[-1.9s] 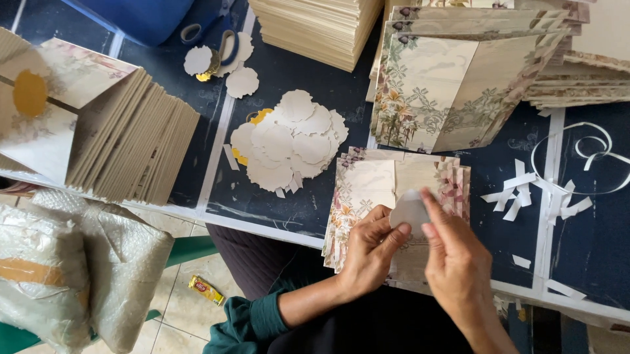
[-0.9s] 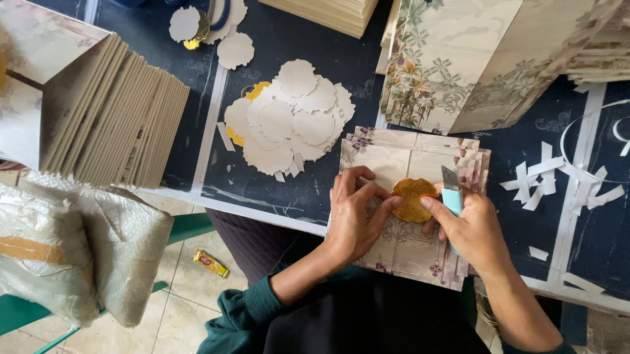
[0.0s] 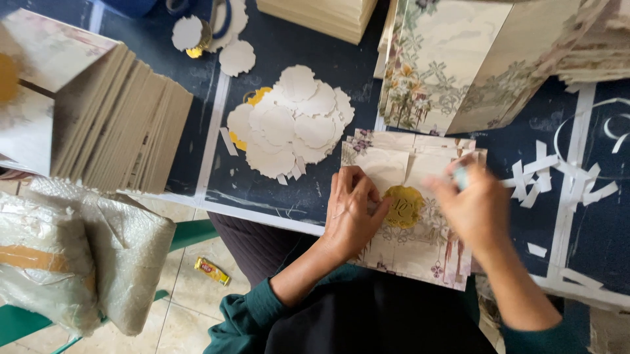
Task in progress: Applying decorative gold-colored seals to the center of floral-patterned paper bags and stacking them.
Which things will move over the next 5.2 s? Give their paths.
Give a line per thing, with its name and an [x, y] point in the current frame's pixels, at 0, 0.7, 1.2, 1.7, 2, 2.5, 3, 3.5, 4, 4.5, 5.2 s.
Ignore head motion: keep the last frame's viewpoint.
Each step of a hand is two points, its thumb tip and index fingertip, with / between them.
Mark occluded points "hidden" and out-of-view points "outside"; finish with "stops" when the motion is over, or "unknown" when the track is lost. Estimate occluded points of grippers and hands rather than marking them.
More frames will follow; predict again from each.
light blue utility knife: [460, 177] [601, 168] [623, 137] [502, 181] [429, 207] [494, 219] [450, 214] [433, 208] [500, 163] [576, 185] [446, 205]
gold seal with white back: hidden hidden hidden [378, 136] [416, 193] [421, 196] [408, 213] [401, 221] [401, 217] [399, 214] hidden
floral paper bag: [477, 67] [529, 76] [540, 43] [399, 222] [402, 218] [402, 218] [402, 218] [402, 218] [402, 218] [402, 218] hidden
floral paper bag: hidden hidden hidden [481, 73] [481, 73] [481, 73] [481, 73] [481, 73] [481, 73] [510, 96] [396, 219]
left hand: [388, 200]/[370, 200] [301, 90]/[284, 77] [307, 92]/[291, 73] [366, 152]/[365, 150] [417, 212]/[403, 226] [413, 212]/[413, 170] [387, 210]/[378, 213] [386, 216]/[372, 223] [390, 211]/[364, 219] [300, 105]/[303, 62] [351, 145]/[362, 153]
right hand: [431, 179]/[453, 171] [577, 131]/[601, 135] [596, 110]/[589, 128] [465, 237]/[475, 204] [432, 223]/[434, 184] [439, 222]/[489, 191] [417, 213]/[420, 200] [410, 211]/[421, 203] [454, 162]/[486, 153] [588, 131]/[582, 141] [443, 225]/[451, 189]

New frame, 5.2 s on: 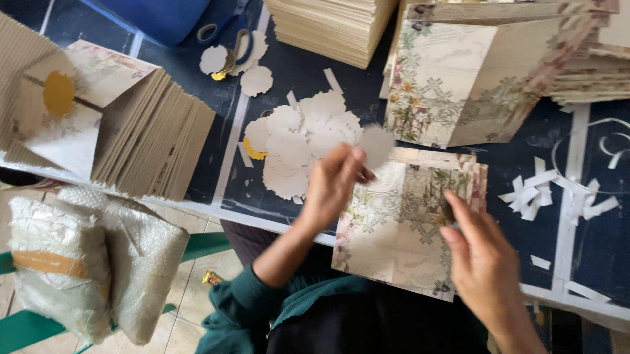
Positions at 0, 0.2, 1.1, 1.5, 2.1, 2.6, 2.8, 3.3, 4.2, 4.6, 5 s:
light blue utility knife: [448, 212] [424, 204] [495, 219] [523, 209] [513, 229] [600, 285] [613, 281] outside [485, 247] [478, 229] [459, 225]
gold seal with white back: [374, 147] [418, 195] [420, 201] [411, 196] [459, 208] [585, 240] [581, 245] outside [435, 234] [458, 207] [412, 219]
left hand: [359, 155]/[369, 164] [407, 206]/[414, 222] [406, 214]/[392, 239] [399, 212]/[384, 237] [393, 211]/[386, 185] [431, 239]/[472, 235] [425, 241]/[471, 238] [444, 234]/[474, 240] [364, 209]/[347, 176] [379, 171]/[383, 165] [392, 215]/[384, 217]
right hand: [445, 231]/[451, 196] [427, 225]/[429, 184] [453, 215]/[469, 183] [464, 211]/[516, 169] [479, 210]/[495, 203] [605, 246]/[617, 245] [600, 251]/[611, 247] outside [457, 238]/[459, 224] [468, 215]/[467, 203] [430, 220]/[434, 209]

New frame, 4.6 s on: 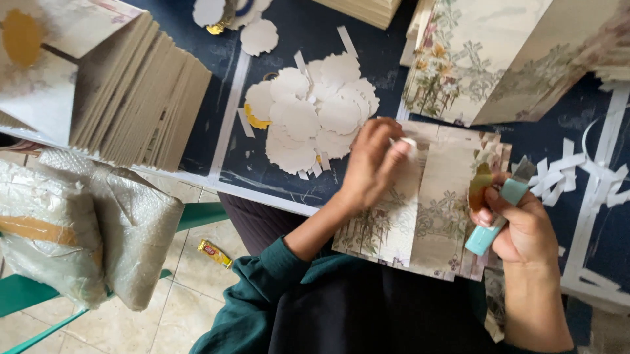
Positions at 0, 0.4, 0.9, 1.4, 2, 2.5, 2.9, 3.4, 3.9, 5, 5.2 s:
light blue utility knife: [498, 210] [478, 206] [457, 194] [589, 97] [604, 171] outside [510, 226] [475, 201] [531, 180] [459, 188] [455, 188]
gold seal with white back: [480, 187] [431, 198] [418, 202] [418, 203] [418, 203] [418, 203] hidden hidden hidden hidden hidden
gold seal with white back: hidden hidden hidden hidden hidden [319, 78] [358, 130] [411, 170] [433, 188] [422, 195] [420, 195]
floral paper bag: [497, 59] [497, 59] [497, 59] [497, 59] [575, 51] [585, 8] [436, 198] [414, 201] stops
white tape backing strip: hidden hidden hidden hidden hidden hidden hidden hidden [523, 156] [519, 177] [519, 177]
left hand: [403, 143]/[403, 137] [411, 193]/[399, 194] [404, 204]/[388, 211] [365, 138]/[347, 123] [334, 95]/[329, 92] [326, 90]/[317, 82] [349, 146]/[355, 173] [405, 189]/[420, 187] [429, 201]/[423, 228] [410, 186]/[393, 194] [410, 189]/[391, 194]
right hand: [489, 196]/[489, 183] [446, 199]/[451, 188] [430, 197]/[443, 190] [504, 95]/[611, 80] outside/[625, 117] outside [482, 221]/[494, 215] [464, 222]/[485, 180] [526, 184]/[543, 168] [434, 191]/[447, 182] [432, 193]/[450, 182]

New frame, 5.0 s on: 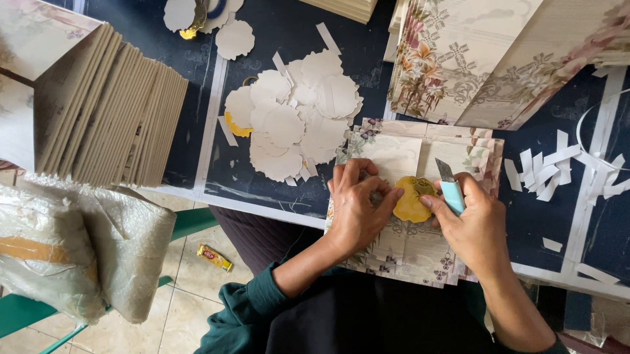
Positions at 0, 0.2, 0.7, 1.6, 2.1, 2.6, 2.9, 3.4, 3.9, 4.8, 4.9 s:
light blue utility knife: [451, 192] [447, 191] [585, 94] [532, 229] [481, 221] [526, 205] [550, 197] [488, 211] [451, 213] [585, 84] [614, 94]
gold seal with white back: hidden hidden hidden [301, 110] [419, 201] [424, 189] [431, 189] [425, 201] [410, 211] stops
floral paper bag: [487, 59] [487, 59] [511, 50] [404, 218] stops
floral paper bag: hidden hidden hidden [500, 50] [500, 50] [500, 50] [500, 50] [500, 50] [500, 50] [516, 44] [532, 47]
left hand: [400, 193]/[383, 202] [400, 195]/[381, 202] [347, 108]/[322, 75] [289, 110]/[284, 100] [414, 213]/[408, 215] [424, 214]/[431, 225] [420, 209]/[426, 229] [401, 206]/[394, 196] [395, 212]/[382, 222] [321, 109]/[300, 74] [314, 104]/[301, 76]
right hand: [425, 196]/[438, 186] [424, 197]/[441, 185] [531, 81]/[572, 82] [488, 223]/[510, 205] [442, 210]/[443, 207] [442, 215]/[450, 177] [519, 192]/[549, 172] [444, 214]/[450, 194] [425, 215]/[424, 193] [529, 70]/[577, 71] [565, 73]/[604, 76]

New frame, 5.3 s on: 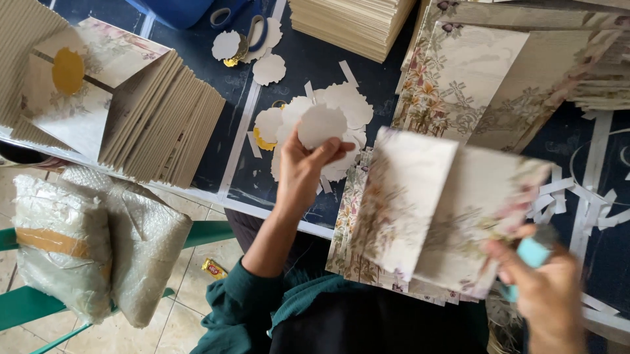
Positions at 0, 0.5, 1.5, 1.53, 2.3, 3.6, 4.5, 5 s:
light blue utility knife: [530, 256] [430, 227] [476, 225] [472, 225] [447, 218] [446, 220] [575, 156] [504, 264]
gold seal with white back: [322, 128] [416, 213] [426, 217] [423, 217] [415, 218] [415, 224] [414, 226] hidden
floral paper bag: [448, 211] [412, 225] [412, 225] [412, 225] [412, 225] [412, 225] [412, 225] hidden
floral paper bag: [502, 88] [502, 88] [502, 88] [502, 88] [502, 88] [502, 88] [511, 100] [419, 230]
left hand: [337, 142]/[330, 120] [421, 224]/[431, 227] [407, 209]/[400, 209] [406, 209]/[396, 211] [402, 216]/[385, 222] [405, 213]/[386, 218] [347, 119]/[334, 99] [352, 102]/[346, 100]
right hand: [495, 245]/[511, 243] [434, 247]/[437, 207] [440, 221]/[449, 207] [438, 219]/[446, 207] [425, 212]/[430, 198] [424, 217]/[431, 207] [542, 134]/[569, 144] [472, 260]/[478, 260]

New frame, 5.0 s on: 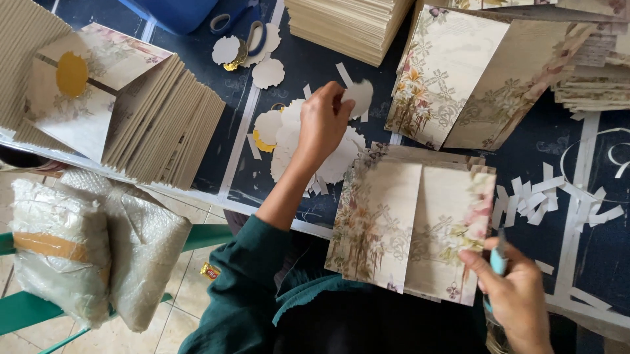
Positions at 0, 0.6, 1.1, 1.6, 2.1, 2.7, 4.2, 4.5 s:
light blue utility knife: [498, 260] [441, 207] [544, 224] [470, 232] [440, 232] [533, 126] hidden [550, 214]
gold seal with white back: [356, 98] [424, 194] [423, 201] [423, 223] [410, 230] [411, 230] hidden hidden
gold seal with white back: hidden hidden hidden hidden hidden hidden [431, 224] [414, 207]
floral paper bag: [482, 81] [482, 81] [482, 81] [482, 81] [482, 81] [479, 84] [406, 230] [406, 230]
left hand: [350, 104]/[343, 102] [427, 216]/[441, 209] [420, 215]/[435, 212] [403, 216]/[397, 214] [400, 219]/[386, 229] [348, 167]/[325, 142] [424, 233]/[428, 221] [402, 218]/[403, 198]
right hand: [467, 256]/[473, 256] [438, 225]/[450, 182] [501, 216]/[545, 196] [438, 228]/[447, 211] [418, 233]/[431, 222] [494, 120]/[535, 119] [445, 241]/[447, 207] [523, 217]/[556, 205]

